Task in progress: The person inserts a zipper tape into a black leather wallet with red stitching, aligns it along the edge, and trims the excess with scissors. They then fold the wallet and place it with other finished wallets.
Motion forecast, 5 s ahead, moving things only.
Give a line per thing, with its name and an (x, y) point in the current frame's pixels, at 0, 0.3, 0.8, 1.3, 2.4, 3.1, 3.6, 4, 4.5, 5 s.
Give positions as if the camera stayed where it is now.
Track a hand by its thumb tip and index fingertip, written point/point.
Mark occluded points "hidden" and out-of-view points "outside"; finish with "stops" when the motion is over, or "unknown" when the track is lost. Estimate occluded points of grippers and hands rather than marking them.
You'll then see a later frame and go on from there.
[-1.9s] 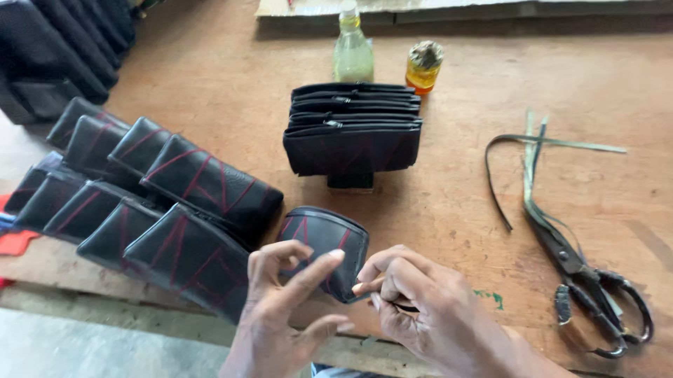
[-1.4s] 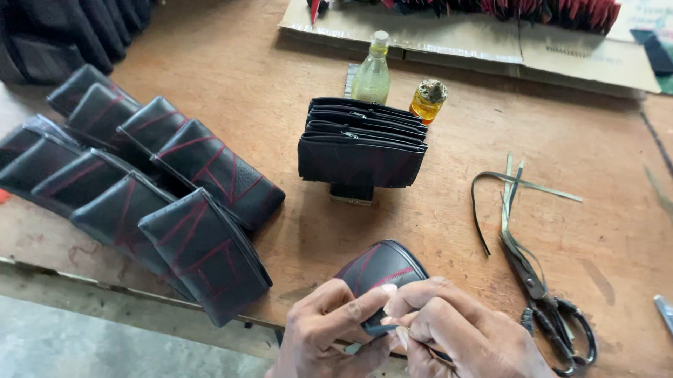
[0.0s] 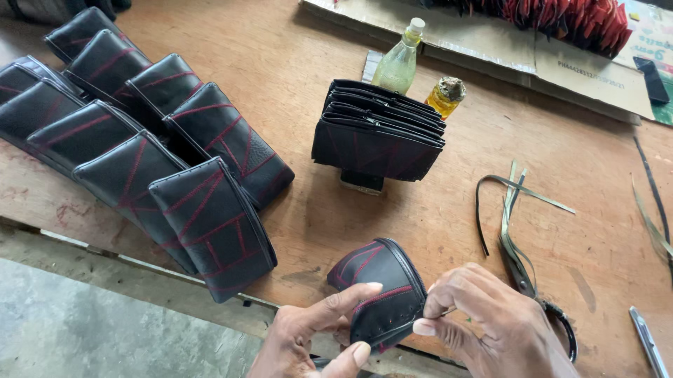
black leather wallet with red stitching: (379, 294) (381, 295) (379, 295) (377, 293) (377, 292) (381, 281) (380, 269) (369, 274) (374, 262) (378, 267)
left hand: (360, 348)/(374, 291) (360, 350)/(375, 286) (355, 353)/(369, 293) (353, 349)/(365, 288) (353, 350)/(367, 292) (363, 352)/(379, 306) (340, 280)/(364, 254) (338, 226)/(365, 237) (392, 276)/(372, 221) (381, 274)/(362, 230)
right hand: (424, 326)/(441, 313) (434, 324)/(445, 306) (441, 315)/(441, 295) (433, 303)/(433, 279) (428, 293)/(412, 269) (404, 327)/(378, 288) (419, 276)/(383, 256) (406, 260)/(367, 252) (407, 267)/(372, 253) (413, 275)/(377, 246)

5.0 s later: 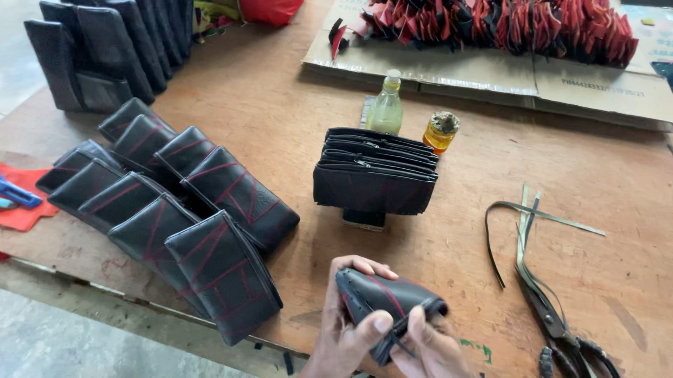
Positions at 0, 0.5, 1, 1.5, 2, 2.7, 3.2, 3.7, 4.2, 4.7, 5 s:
black leather wallet with red stitching: (387, 305) (372, 318) (398, 268) (417, 270) (438, 270) (451, 266) (454, 265) (455, 265) (422, 287) (424, 288) (504, 267)
black-handled scissors: (557, 334) (557, 334) (541, 346) outside outside (452, 361) (460, 358) (465, 357) (525, 344) (539, 314) (539, 314)
left hand: (383, 312)/(366, 268) (346, 338)/(346, 258) (353, 293)/(351, 247) (379, 298)/(398, 273) (410, 295)/(420, 269) (429, 296)/(439, 267) (433, 293)/(444, 261) (434, 293)/(444, 261) (404, 314)/(420, 285) (409, 296)/(421, 251) (369, 291)/(367, 265)
right hand: (425, 312)/(391, 282) (378, 368)/(393, 326) outside/(566, 363) outside outside outside/(480, 367) (483, 376)/(474, 365) (492, 374)/(483, 362) outside/(549, 363) (446, 357)/(453, 321) (472, 335)/(482, 329)

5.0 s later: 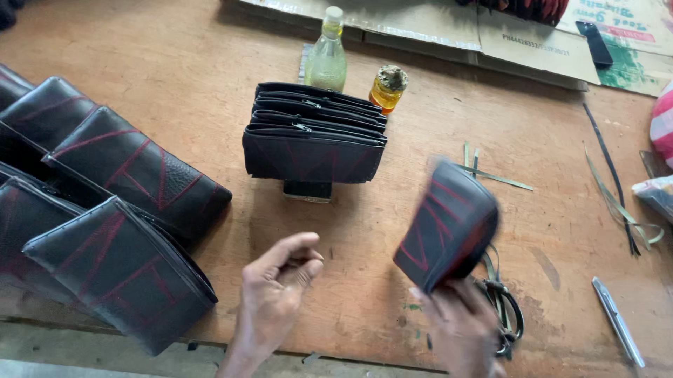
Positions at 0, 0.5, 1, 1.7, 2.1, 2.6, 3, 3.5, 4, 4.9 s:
black leather wallet with red stitching: (447, 226) (467, 307) (443, 325) (520, 295) (529, 298) (542, 301) (540, 283) (538, 295) (481, 274) (474, 286)
left hand: (318, 266)/(315, 238) (330, 313)/(325, 304) (334, 310)/(336, 301) (344, 309)/(347, 286) (348, 307)/(351, 284) (348, 304)/(353, 280) (352, 307)/(354, 283) (350, 304)/(354, 283) (354, 314)/(357, 284) (360, 333)/(364, 293)
right hand: (419, 292)/(427, 285) (419, 318)/(415, 300) (421, 332)/(414, 309) (499, 293)/(502, 270) (485, 304)/(487, 277) (495, 315)/(498, 286) (499, 291)/(504, 262) (505, 318)/(507, 284) (479, 326)/(472, 275) (486, 307)/(479, 291)

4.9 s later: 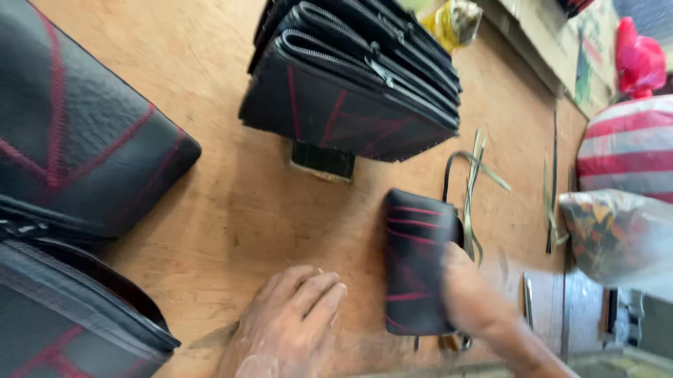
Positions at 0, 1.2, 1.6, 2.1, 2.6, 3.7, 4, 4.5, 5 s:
black leather wallet with red stitching: (421, 262) (425, 261) (426, 260) (473, 257) (416, 291) (456, 254) (382, 287) (351, 280) (363, 263)
left hand: (329, 324)/(343, 284) (334, 325)/(341, 284) (336, 325)/(345, 282) (329, 304)/(338, 275) (322, 307)/(335, 279) (333, 296)/(343, 275) (320, 306)/(334, 281) (299, 302)/(317, 240) (306, 292)/(323, 218)
right hand: (428, 284)/(422, 267) (456, 247)/(445, 251) (456, 251)/(450, 232) (444, 261)/(446, 231) (395, 272)/(397, 242) (446, 270)/(441, 252) (396, 257)/(393, 249) (335, 304)/(328, 271) (390, 278)/(369, 238)

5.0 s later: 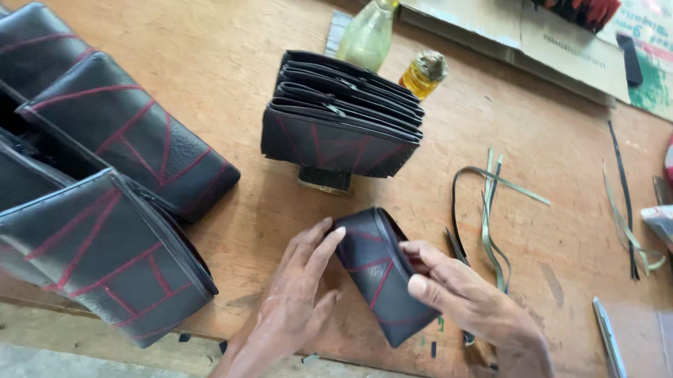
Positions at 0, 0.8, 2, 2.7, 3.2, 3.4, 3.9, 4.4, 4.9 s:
black leather wallet with red stitching: (384, 273) (371, 286) (378, 297) (374, 283) (386, 287) (386, 287) (396, 295) (400, 296) (385, 285)
left hand: (336, 299)/(340, 229) (346, 276)/(343, 238) (394, 298)/(387, 266) (349, 303)/(336, 240) (358, 303)/(354, 265) (357, 300)/(357, 279) (370, 297)/(370, 260) (386, 308)/(376, 274) (356, 307)/(374, 253)
right hand: (409, 287)/(393, 254) (387, 300)/(383, 234) (402, 298)/(396, 261) (385, 330)/(393, 255) (371, 304)/(364, 255) (371, 304)/(370, 269) (418, 322)/(416, 251) (407, 308)/(406, 263) (438, 338)/(433, 253)

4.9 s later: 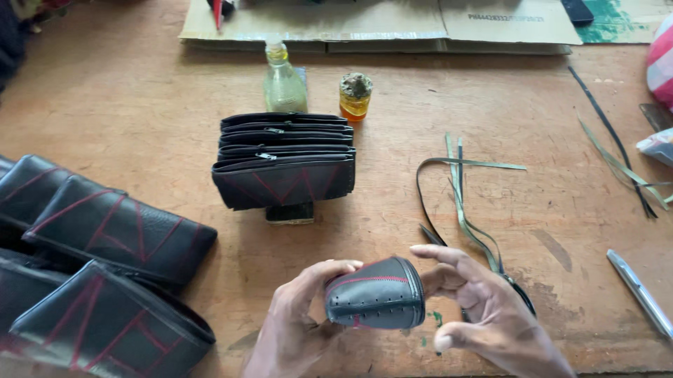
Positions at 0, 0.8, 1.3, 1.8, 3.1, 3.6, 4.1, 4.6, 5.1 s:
black leather wallet with red stitching: (375, 294) (369, 299) (365, 301) (362, 303) (381, 294) (381, 284) (379, 264) (384, 267) (378, 284)
left hand: (355, 322)/(355, 266) (377, 321)/(363, 267) (374, 324)/(366, 307) (370, 316)/(359, 296) (372, 355)/(367, 277) (377, 325)/(368, 285) (362, 288)/(367, 257) (360, 287)/(370, 253) (331, 288)/(349, 277)
right hand: (434, 332)/(419, 250) (396, 323)/(376, 267) (380, 324)/(380, 299) (388, 349)/(376, 285) (395, 332)/(371, 263) (409, 331)/(389, 278) (395, 292)/(381, 252) (410, 314)/(394, 244) (400, 318)/(376, 258)

